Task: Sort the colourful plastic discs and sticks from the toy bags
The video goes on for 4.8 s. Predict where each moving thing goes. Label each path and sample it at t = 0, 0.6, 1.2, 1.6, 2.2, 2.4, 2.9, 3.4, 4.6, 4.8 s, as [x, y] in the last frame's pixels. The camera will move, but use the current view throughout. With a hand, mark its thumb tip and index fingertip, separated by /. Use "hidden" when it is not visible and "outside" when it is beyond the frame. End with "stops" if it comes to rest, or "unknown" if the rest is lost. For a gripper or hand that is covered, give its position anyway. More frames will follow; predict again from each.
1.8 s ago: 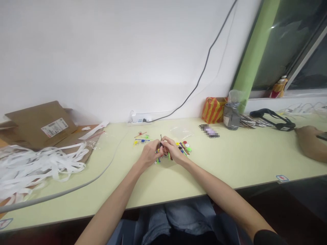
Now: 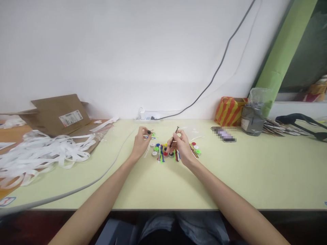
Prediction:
black plastic disc: [149, 132] [149, 130] [144, 143] stops
black plastic stick: [174, 136] [175, 134] [170, 136] [167, 141] [161, 144] [163, 142] [163, 142] [148, 146] [146, 151] [146, 151]
left hand: [153, 134]/[150, 131] [151, 133]/[150, 131] [144, 144]/[145, 143] [146, 145]/[146, 144] [146, 144]/[149, 144] [145, 144]/[148, 142] [158, 148]/[152, 155] [143, 152]/[137, 155] [145, 148]/[142, 152] [143, 143]/[142, 147]
right hand: [173, 132]/[176, 135] [174, 131]/[176, 134] [168, 132]/[170, 136] [165, 140]/[166, 142] [158, 143]/[162, 148] [159, 142]/[164, 147] [160, 144]/[161, 143] [166, 144]/[163, 146] [152, 135]/[151, 134] [148, 136]/[148, 136]

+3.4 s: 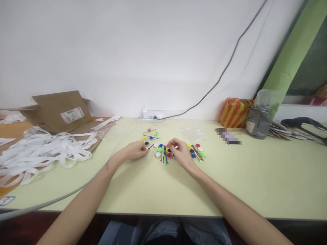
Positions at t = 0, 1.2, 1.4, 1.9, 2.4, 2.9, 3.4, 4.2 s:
blue plastic disc: [151, 137] [151, 137] [151, 137] [151, 134] [139, 135] hidden hidden hidden
blue plastic stick: [152, 137] [152, 137] [148, 136] [151, 133] [150, 134] [142, 144] [145, 150] [146, 151]
left hand: [146, 153]/[139, 156] [148, 149]/[145, 153] [146, 144]/[145, 147] [150, 135]/[153, 136] [139, 129]/[140, 136] [136, 128]/[136, 136] [136, 128]/[136, 136] [140, 129]/[139, 137]
right hand: [171, 145]/[167, 147] [156, 135]/[154, 134] [151, 136]/[151, 135] [147, 136]/[151, 135] [148, 129]/[151, 132] [144, 140]/[146, 142] [148, 145]/[147, 145] [150, 146]/[150, 142]

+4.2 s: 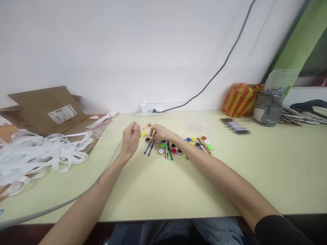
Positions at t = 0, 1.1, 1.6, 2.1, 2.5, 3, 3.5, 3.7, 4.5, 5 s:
blue plastic disc: hidden hidden [135, 131] [145, 132] [145, 136] [147, 142] [145, 145] [147, 145] stops
left hand: [139, 124]/[138, 134] [143, 126]/[142, 135] [145, 126]/[144, 127] [148, 134]/[148, 132] [147, 139]/[147, 138] [146, 142]/[147, 141] [148, 142]/[147, 142] [149, 142]/[150, 142] [147, 142]/[142, 146] [150, 144]/[152, 136]
right hand: [151, 143]/[151, 138] [156, 137]/[150, 141] [154, 138]/[148, 143] [179, 134]/[175, 135] [194, 135]/[194, 135] [194, 136]/[194, 137] [193, 137]/[193, 138] [193, 138]/[193, 138] [192, 140]/[191, 141] [191, 140]/[191, 142]

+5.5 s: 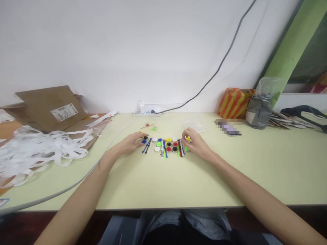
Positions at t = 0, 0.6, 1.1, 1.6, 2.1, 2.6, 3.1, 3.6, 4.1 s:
green plastic disc: [154, 128] [154, 128] [154, 128] [155, 123] [168, 134] [165, 136] [143, 123] [139, 123] [139, 126]
green plastic stick: [153, 129] [153, 129] [153, 129] [153, 123] [169, 131] [167, 135] [158, 136] [150, 147] [148, 147]
left hand: [145, 143]/[149, 137] [145, 143]/[149, 136] [140, 141]/[147, 133] [148, 133]/[151, 126] [168, 137]/[171, 134] [168, 140]/[166, 142] [145, 124]/[145, 124] [141, 125]/[140, 122] [140, 128]/[140, 125]
right hand: [185, 140]/[184, 141] [184, 140]/[184, 141] [161, 130]/[158, 125] [156, 125]/[157, 127] [168, 136]/[169, 133] [166, 137]/[169, 139] [154, 133]/[160, 139] [150, 138]/[150, 138] [162, 134]/[163, 138]

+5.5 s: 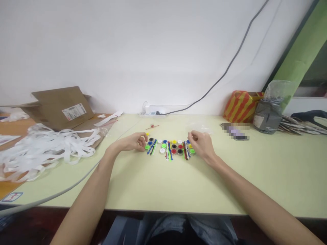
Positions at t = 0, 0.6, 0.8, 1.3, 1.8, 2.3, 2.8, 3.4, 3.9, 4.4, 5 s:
yellow plastic disc: [148, 135] [146, 134] [146, 128] [169, 137] [172, 140] [171, 140] [140, 127] [150, 127] [161, 136] [160, 140] [160, 144]
yellow plastic stick: hidden hidden [146, 127] [170, 135] [172, 145] [173, 140] [155, 143] [153, 150] stops
left hand: [145, 151]/[147, 144] [136, 128]/[140, 125] [132, 125]/[134, 122] [168, 139]/[167, 145] [170, 139]/[168, 146] [168, 138]/[169, 142] [145, 124]/[142, 123] [154, 129]/[152, 127] [162, 139]/[164, 136] [159, 143]/[163, 141] [160, 146]/[162, 145]
right hand: [191, 134]/[192, 143] [148, 134]/[145, 133] [148, 129]/[146, 127] [165, 142]/[169, 139] [172, 138]/[173, 141] [172, 138]/[174, 143] [156, 135]/[157, 139] [168, 136]/[171, 142] [188, 135]/[194, 146] stops

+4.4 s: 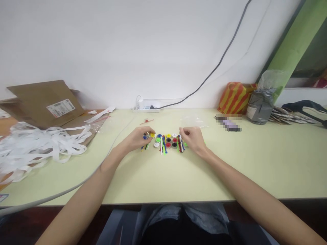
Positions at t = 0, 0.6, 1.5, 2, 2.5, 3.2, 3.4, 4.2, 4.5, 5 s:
red plastic disc with stick: [147, 121] [147, 121] [147, 121] [147, 121] [157, 122] [178, 123] [174, 123] [174, 126] stops
left hand: [152, 137]/[156, 136] [153, 141]/[156, 139] [156, 142]/[155, 140] [151, 132]/[154, 132] [138, 126]/[144, 123] [179, 127]/[180, 121] [177, 126]/[174, 123] [175, 132]/[180, 124] [177, 129]/[178, 125] [177, 128]/[176, 126]
right hand: [181, 129]/[188, 139] [180, 130]/[188, 140] [180, 130]/[187, 140] [169, 125]/[171, 132] [147, 123]/[146, 122] [180, 125]/[178, 120] [177, 125]/[177, 121] [175, 129]/[177, 128] stops

